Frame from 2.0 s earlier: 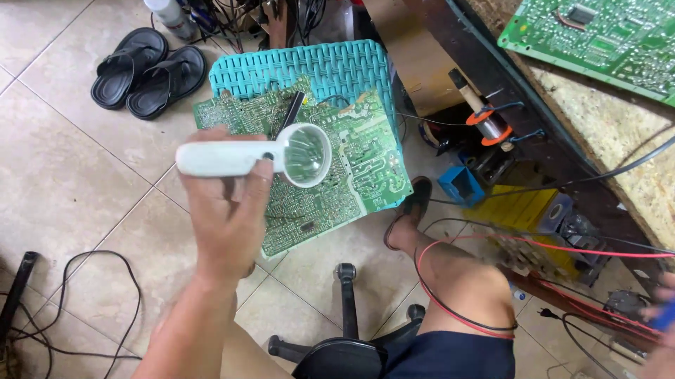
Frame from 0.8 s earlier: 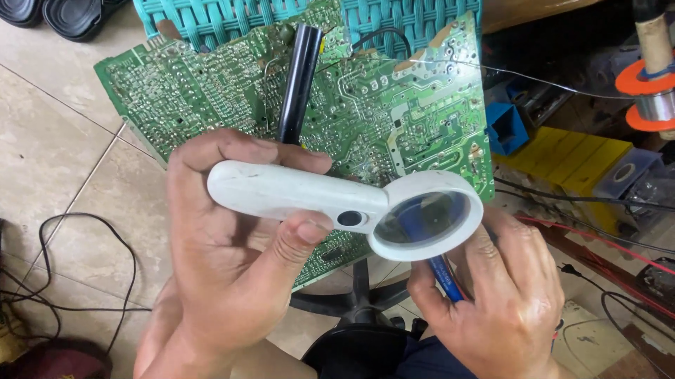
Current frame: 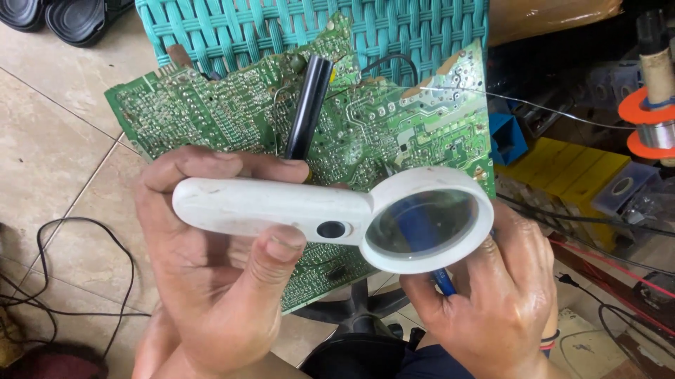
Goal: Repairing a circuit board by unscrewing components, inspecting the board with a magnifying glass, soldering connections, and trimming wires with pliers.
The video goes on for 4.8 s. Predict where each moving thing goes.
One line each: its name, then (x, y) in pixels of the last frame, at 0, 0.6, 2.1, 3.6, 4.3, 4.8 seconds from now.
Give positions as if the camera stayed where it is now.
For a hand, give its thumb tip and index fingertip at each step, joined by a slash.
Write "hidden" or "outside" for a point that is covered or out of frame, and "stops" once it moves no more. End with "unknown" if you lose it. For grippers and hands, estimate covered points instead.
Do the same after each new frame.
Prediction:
white magnifying glass: (332, 216) (333, 201) (313, 183) (312, 202) stops
blue-handled cutting pliers: (428, 240) (424, 228) (408, 225) stops
left hand: (285, 233)/(220, 179) (285, 222)/(219, 173) (274, 185)/(218, 132) (263, 204)/(209, 152) stops
right hand: (397, 250)/(458, 212) (391, 241)/(470, 187) (403, 239)/(438, 197) (388, 238)/(424, 211) (395, 239)/(428, 207) (400, 241)/(427, 215)

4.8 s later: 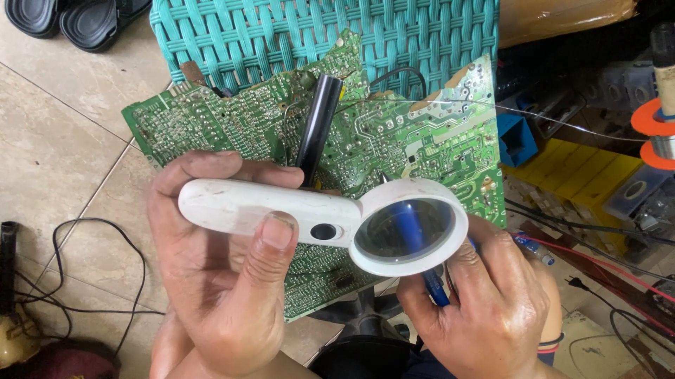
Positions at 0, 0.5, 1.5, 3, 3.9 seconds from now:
white magnifying glass: (324, 219) (323, 221) (323, 224) (317, 257) (340, 225)
blue-handled cutting pliers: (418, 242) (418, 242) (422, 239) (510, 181) (487, 172)
left hand: (278, 225)/(224, 171) (278, 228)/(223, 173) (277, 233)/(221, 176) (262, 269)/(195, 210) (297, 237)/(241, 178)
right hand: (410, 253)/(438, 227) (407, 251)/(438, 224) (423, 259)/(447, 252) (468, 215)/(500, 194) (479, 196)/(479, 191)

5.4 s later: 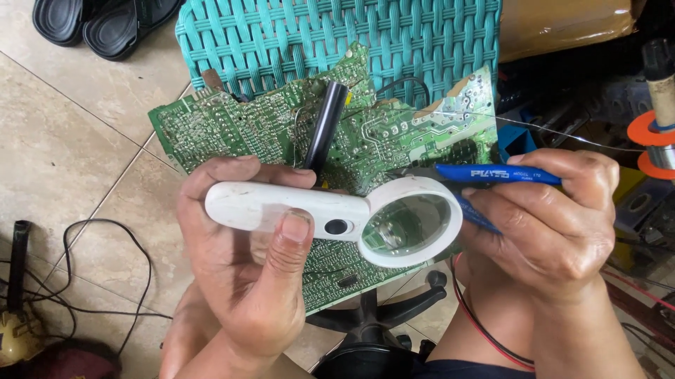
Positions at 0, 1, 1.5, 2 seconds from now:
white magnifying glass: (335, 216) (334, 213) (316, 247) (500, 363)
blue-handled cutting pliers: (475, 183) (488, 192) (545, 214) outside
left hand: (294, 219)/(248, 174) (295, 219)/(244, 171) (263, 261)/(191, 222) outside/(397, 376)
right hand: (445, 207)/(467, 200) (461, 213)/(488, 211) (559, 238)/(560, 210) outside

